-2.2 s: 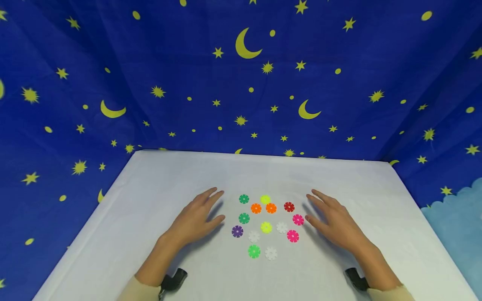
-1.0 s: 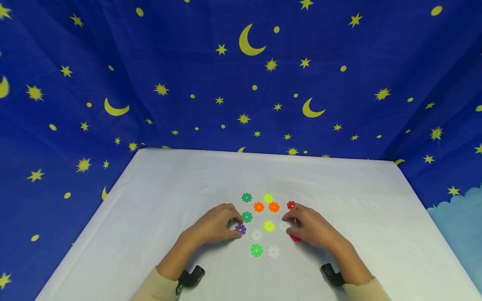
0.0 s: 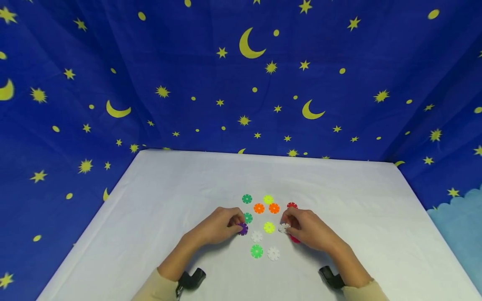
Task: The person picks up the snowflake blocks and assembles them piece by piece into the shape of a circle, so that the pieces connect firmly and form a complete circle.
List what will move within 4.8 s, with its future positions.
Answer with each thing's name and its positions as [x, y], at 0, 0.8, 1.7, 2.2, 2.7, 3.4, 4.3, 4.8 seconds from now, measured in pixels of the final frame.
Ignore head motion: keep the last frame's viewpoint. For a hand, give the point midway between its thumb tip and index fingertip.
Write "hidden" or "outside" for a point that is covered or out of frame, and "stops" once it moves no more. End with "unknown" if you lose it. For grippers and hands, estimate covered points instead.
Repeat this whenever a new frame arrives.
purple snowflake block: [242, 229] [250, 228] [257, 235] [256, 239] [255, 241] [251, 227] [250, 223] [250, 221]
white snowflake block: [284, 228] [275, 225] [267, 232] [264, 236] [262, 239] [259, 229] stops
left hand: [241, 228] [249, 227] [256, 230] [256, 235] [257, 237] [251, 228] [251, 226] [250, 223]
right hand: [283, 228] [273, 230] [265, 236] [262, 240] [260, 241] [269, 228] [272, 231] [269, 226]

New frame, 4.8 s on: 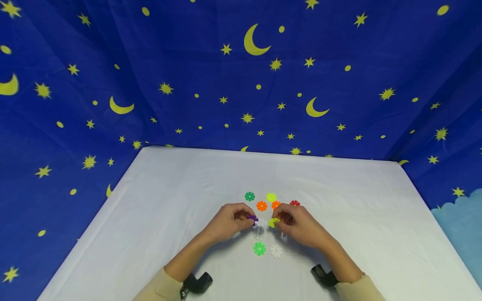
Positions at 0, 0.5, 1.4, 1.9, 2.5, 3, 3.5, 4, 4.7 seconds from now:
white snowflake block: [261, 223] [262, 224] [262, 218] [259, 219] [255, 224] [256, 227] [256, 229] [258, 231] [259, 233]
neon yellow snowflake block: [274, 222] [273, 222] [271, 219] [264, 225] [258, 233] [258, 236] [257, 239] [256, 241] [258, 243]
pink snowflake block: hidden hidden hidden hidden hidden [304, 218] [299, 216] [287, 214] [275, 217]
left hand: [253, 221] [254, 222] [255, 216] [252, 209] [253, 212] [254, 214] [256, 216] [258, 218] [259, 220]
right hand: [272, 224] [272, 224] [271, 222] [274, 217] [293, 215] [299, 219] [297, 220] [285, 215] [274, 219]

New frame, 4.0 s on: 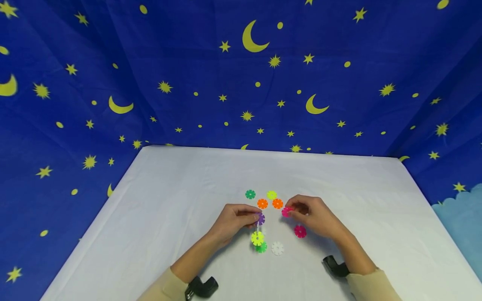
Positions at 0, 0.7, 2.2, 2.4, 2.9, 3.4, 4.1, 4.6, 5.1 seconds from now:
purple snowflake block: [261, 219] [261, 222] [264, 228] stops
pink snowflake block: [287, 212] [275, 215] [269, 223] stops
pink snowflake block: [300, 232] [300, 232] [300, 232] [300, 232] [300, 231] [297, 229] [287, 214] [280, 217] [279, 218]
right hand: [285, 213] [274, 216] [270, 223] [277, 220] [296, 231] [295, 226] [284, 210] [278, 213] [277, 214]

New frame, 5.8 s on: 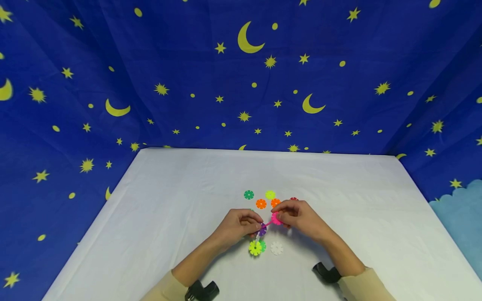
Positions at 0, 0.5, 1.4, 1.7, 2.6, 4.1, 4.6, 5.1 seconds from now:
purple snowflake block: [261, 229] [262, 230] [259, 234] [257, 236] [256, 235] [255, 235] [255, 236] [252, 238]
white snowflake block: [258, 238] [258, 239] [261, 244] [260, 246] [259, 245] [258, 245] stops
neon yellow snowflake block: [255, 248] [255, 249] [264, 256] [263, 258] [263, 256] [261, 256] [261, 257] [258, 259]
pink snowflake block: [268, 224] [268, 225] [263, 226] [260, 227] [259, 226] [259, 226] [258, 227] [256, 229]
pink snowflake block: [276, 219] [274, 220] [268, 219] [265, 220] [263, 218] [263, 219] stops
dark red snowflake block: [294, 199] [294, 199] [294, 199] [294, 199] [294, 202] [275, 213] [273, 214] [272, 217]
right hand: [274, 215] [272, 217] [269, 216] [268, 216] [292, 200] [276, 216] [273, 218] [270, 221]

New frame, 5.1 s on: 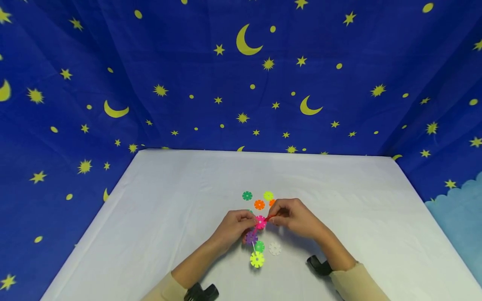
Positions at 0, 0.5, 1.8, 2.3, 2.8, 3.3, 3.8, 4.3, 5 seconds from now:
neon yellow snowflake block: [257, 259] [256, 258] [264, 252] [261, 255] [258, 257] [257, 259] [259, 261] [265, 261] [271, 259]
dark red snowflake block: [270, 217] [268, 217] [261, 212] [262, 214] [263, 216] [264, 218] [263, 221] [261, 219] [257, 222]
white snowflake block: [275, 248] [275, 248] [277, 246] [274, 228] [276, 212] [273, 215] [272, 218] [269, 216] [263, 213]
left hand: [256, 224] [254, 222] [253, 216] [254, 217] [254, 218] [255, 220] [255, 223] [256, 221] [259, 215]
right hand: [269, 221] [266, 221] [274, 247] [272, 227] [275, 210] [271, 213] [270, 216] [267, 213] [263, 210]

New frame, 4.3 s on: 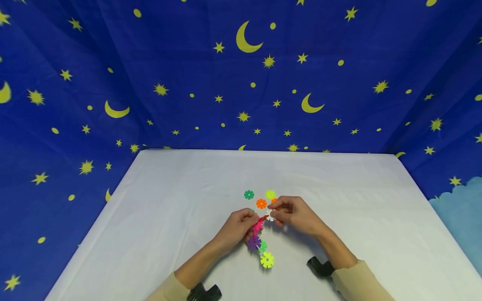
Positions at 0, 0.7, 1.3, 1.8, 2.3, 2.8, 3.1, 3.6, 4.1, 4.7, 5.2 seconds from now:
neon yellow snowflake block: [267, 260] [273, 258] [273, 256] [271, 257] [271, 256] [269, 258] [273, 254] [275, 256] [266, 251] stops
pink snowflake block: [255, 234] [254, 236] [253, 237] [252, 237] [252, 236] [251, 237] [253, 237] [254, 240] [245, 234] stops
pink snowflake block: [258, 227] [255, 228] [253, 227] [252, 228] [251, 227] [252, 228] [254, 229] [254, 233] [245, 225] stops
white snowflake block: [270, 215] [264, 213] [261, 212] [261, 212] [261, 212] [261, 212] [262, 212] [262, 215] [254, 210] stops
orange snowflake block: [274, 201] [275, 202] [275, 203] [277, 204] [272, 210] [271, 212] [271, 212] [269, 216] [262, 209] stops
light green snowflake block: [262, 245] [262, 245] [262, 245] [262, 245] [262, 245] [262, 245] [262, 245] [262, 245] [262, 245] [269, 230] [274, 218]
left hand: [258, 221] [261, 214] [258, 211] [258, 210] [258, 209] [259, 208] [259, 209] [261, 213] [253, 208] stops
right hand: [269, 213] [265, 209] [275, 201] [273, 208] [269, 214] [269, 215] [271, 216] [269, 218] [267, 222] [265, 246] [272, 217]

